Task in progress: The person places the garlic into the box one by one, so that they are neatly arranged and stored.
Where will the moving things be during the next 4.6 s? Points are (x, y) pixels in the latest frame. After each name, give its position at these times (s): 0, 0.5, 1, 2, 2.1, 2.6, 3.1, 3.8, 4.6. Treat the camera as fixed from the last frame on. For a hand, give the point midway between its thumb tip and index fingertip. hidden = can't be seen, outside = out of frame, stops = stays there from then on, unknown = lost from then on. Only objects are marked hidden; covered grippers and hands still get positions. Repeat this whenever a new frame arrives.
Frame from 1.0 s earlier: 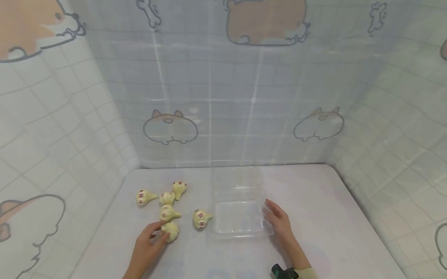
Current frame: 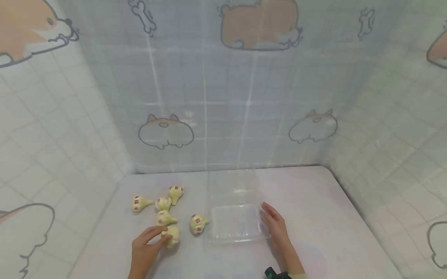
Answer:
garlic bulb: (172, 236) (197, 224) (218, 212) (240, 204) (241, 203) (249, 201) (254, 204) (254, 207) (253, 208)
left hand: (158, 236) (184, 221) (207, 209) (232, 197) (234, 196) (242, 195) (247, 197) stops

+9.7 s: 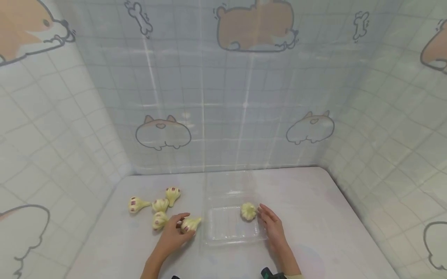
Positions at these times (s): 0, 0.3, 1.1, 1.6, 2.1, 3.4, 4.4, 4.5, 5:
garlic bulb: (190, 226) (183, 227) (190, 255) (190, 255) (194, 268) (192, 230) (197, 215) (199, 213) (217, 211)
left hand: (183, 225) (178, 227) (188, 206) (186, 247) (191, 274) (180, 229) (185, 213) (187, 212) (207, 209)

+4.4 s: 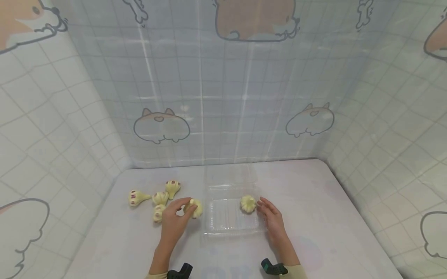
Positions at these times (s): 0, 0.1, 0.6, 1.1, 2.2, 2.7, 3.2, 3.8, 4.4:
garlic bulb: (196, 208) (198, 207) (216, 205) (233, 205) (251, 213) (253, 217) stops
left hand: (184, 206) (186, 204) (206, 202) (224, 202) (242, 209) (244, 213) stops

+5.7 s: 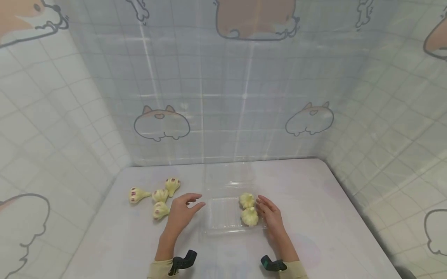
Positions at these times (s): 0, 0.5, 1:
left hand: (193, 202) (165, 197) (153, 200)

